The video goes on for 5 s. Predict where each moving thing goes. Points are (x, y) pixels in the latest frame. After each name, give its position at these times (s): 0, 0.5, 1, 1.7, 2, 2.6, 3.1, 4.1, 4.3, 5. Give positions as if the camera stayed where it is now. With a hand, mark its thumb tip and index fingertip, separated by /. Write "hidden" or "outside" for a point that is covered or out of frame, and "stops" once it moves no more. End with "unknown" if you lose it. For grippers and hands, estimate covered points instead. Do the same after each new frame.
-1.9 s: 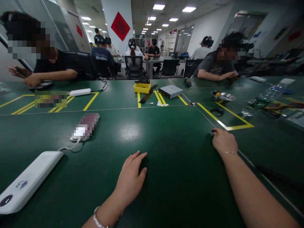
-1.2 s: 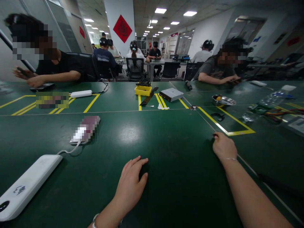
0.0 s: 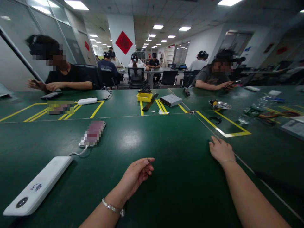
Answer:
small red plastic cap: (205, 148) (186, 156) (159, 166) (156, 166) (157, 166) (191, 155) (218, 146) stops
small black and silver switch body: (150, 162) (150, 164) (154, 168) (152, 169) (155, 167) (191, 155) (217, 147) hidden hidden (156, 168)
left hand: (149, 160)/(154, 160) (153, 167)/(152, 161) (153, 170)/(153, 168) (152, 171)/(152, 171) (152, 173)/(153, 166) (145, 165)/(143, 157) (147, 168)/(149, 157) (148, 173)/(153, 160) (149, 174)/(155, 163) (153, 167)/(157, 169)
right hand: (210, 141)/(211, 136) (188, 146)/(186, 144) (160, 169)/(159, 163) (158, 170)/(153, 164) (161, 164)/(158, 161) (219, 144)/(216, 145) (167, 160)/(162, 149) (215, 144)/(211, 142) (213, 142)/(211, 141) (160, 169)/(156, 160)

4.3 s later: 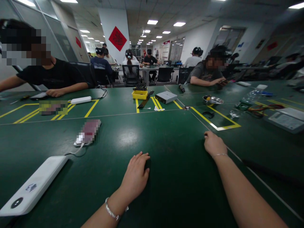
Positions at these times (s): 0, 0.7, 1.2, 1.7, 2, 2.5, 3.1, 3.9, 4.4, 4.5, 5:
small red plastic cap: (207, 138) (207, 138) (201, 139) (168, 143) (162, 147) (150, 157) (148, 158) (219, 139) stops
small black and silver switch body: hidden (150, 161) (145, 157) (144, 156) (145, 157) (148, 160) (146, 161) (217, 139) stops
left hand: (145, 169)/(151, 158) (149, 161)/(152, 164) (146, 159)/(146, 156) (144, 154)/(147, 159) (147, 158)/(148, 158) (147, 162)/(149, 159) (146, 163)/(147, 160) (139, 156)/(136, 149) (138, 157)/(137, 148) (140, 159)/(139, 148) (142, 161)/(140, 148)
right hand: (206, 136)/(204, 135) (155, 163)/(151, 155) (203, 138)/(204, 138) (171, 141)/(170, 141) (157, 152)/(157, 151) (151, 158)/(150, 156) (153, 162)/(148, 157) (220, 138)/(218, 138) unknown

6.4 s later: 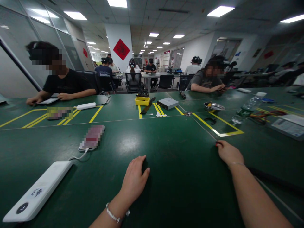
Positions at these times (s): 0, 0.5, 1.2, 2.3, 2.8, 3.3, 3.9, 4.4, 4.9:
small red plastic cap: (218, 145) (217, 146) hidden (158, 157) (157, 160) (154, 161) stops
small black and silver switch body: (216, 144) (161, 160) (147, 158) (146, 160) (148, 163) stops
left hand: (147, 168)/(146, 156) (152, 168)/(153, 164) (144, 160)/(146, 160) (145, 163)/(146, 160) (148, 167)/(148, 164) (149, 169)/(151, 165) (147, 169)/(149, 165) stops
right hand: (219, 144)/(217, 143) (166, 160)/(162, 158) (218, 146)/(219, 141) (160, 160)/(163, 157) (159, 162)/(158, 159) (154, 160)/(153, 159) (158, 160)/(150, 160) (156, 161)/(151, 160) (154, 164)/(151, 160)

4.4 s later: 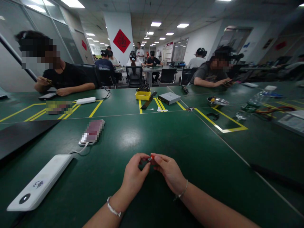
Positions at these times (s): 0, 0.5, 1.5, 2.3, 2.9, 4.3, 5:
small red plastic cap: (153, 157) (152, 158) (225, 143) (227, 145) (227, 145) (227, 145) (192, 149)
small black and silver switch body: (150, 159) (149, 159) (223, 143) (226, 147) hidden hidden (144, 155)
left hand: (147, 163)/(149, 160) (147, 162)/(147, 159) (140, 160)/(141, 156) (144, 161)/(147, 155) (144, 162)/(147, 157) (153, 164)/(154, 159) (144, 157)/(146, 154)
right hand: (155, 157)/(151, 155) (153, 159)/(150, 155) (228, 144)/(222, 144) (151, 170)/(145, 158) (220, 142)/(226, 140) (154, 165)/(150, 161) (216, 144)/(215, 140)

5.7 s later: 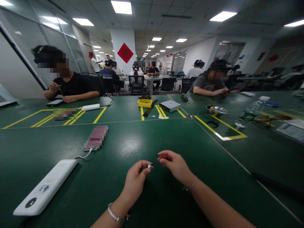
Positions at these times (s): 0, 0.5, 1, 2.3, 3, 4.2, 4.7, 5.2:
small red plastic cap: (159, 158) (158, 163) (157, 162) (153, 164) (223, 151) stops
small black and silver switch body: (150, 167) (148, 162) (152, 166) (152, 168) (222, 151) (224, 155) hidden hidden
left hand: (149, 168)/(151, 166) (149, 165)/(149, 162) (151, 170)/(152, 166) (150, 172)/(151, 168) (144, 167)/(146, 163) (151, 176)/(153, 163) stops
right hand: (162, 159)/(160, 156) (158, 168)/(159, 162) (158, 164)/(158, 162) (155, 167)/(152, 163) (225, 151)/(221, 151) (196, 147)/(198, 141) (222, 150)/(222, 152) (222, 151)/(223, 152)

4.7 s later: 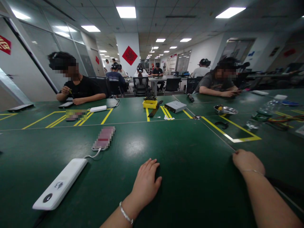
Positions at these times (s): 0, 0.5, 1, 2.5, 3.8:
small red plastic cap: (236, 156) (236, 156) (236, 156) hidden (165, 163)
left hand: (158, 178)/(160, 164) (159, 178)/(160, 165) (160, 178)/(160, 164) (160, 171)/(159, 171) (159, 172)/(160, 169)
right hand: (233, 153)/(233, 155) (233, 153)/(235, 156) (201, 151)/(199, 152) (226, 155)/(223, 157) (166, 164)/(166, 161)

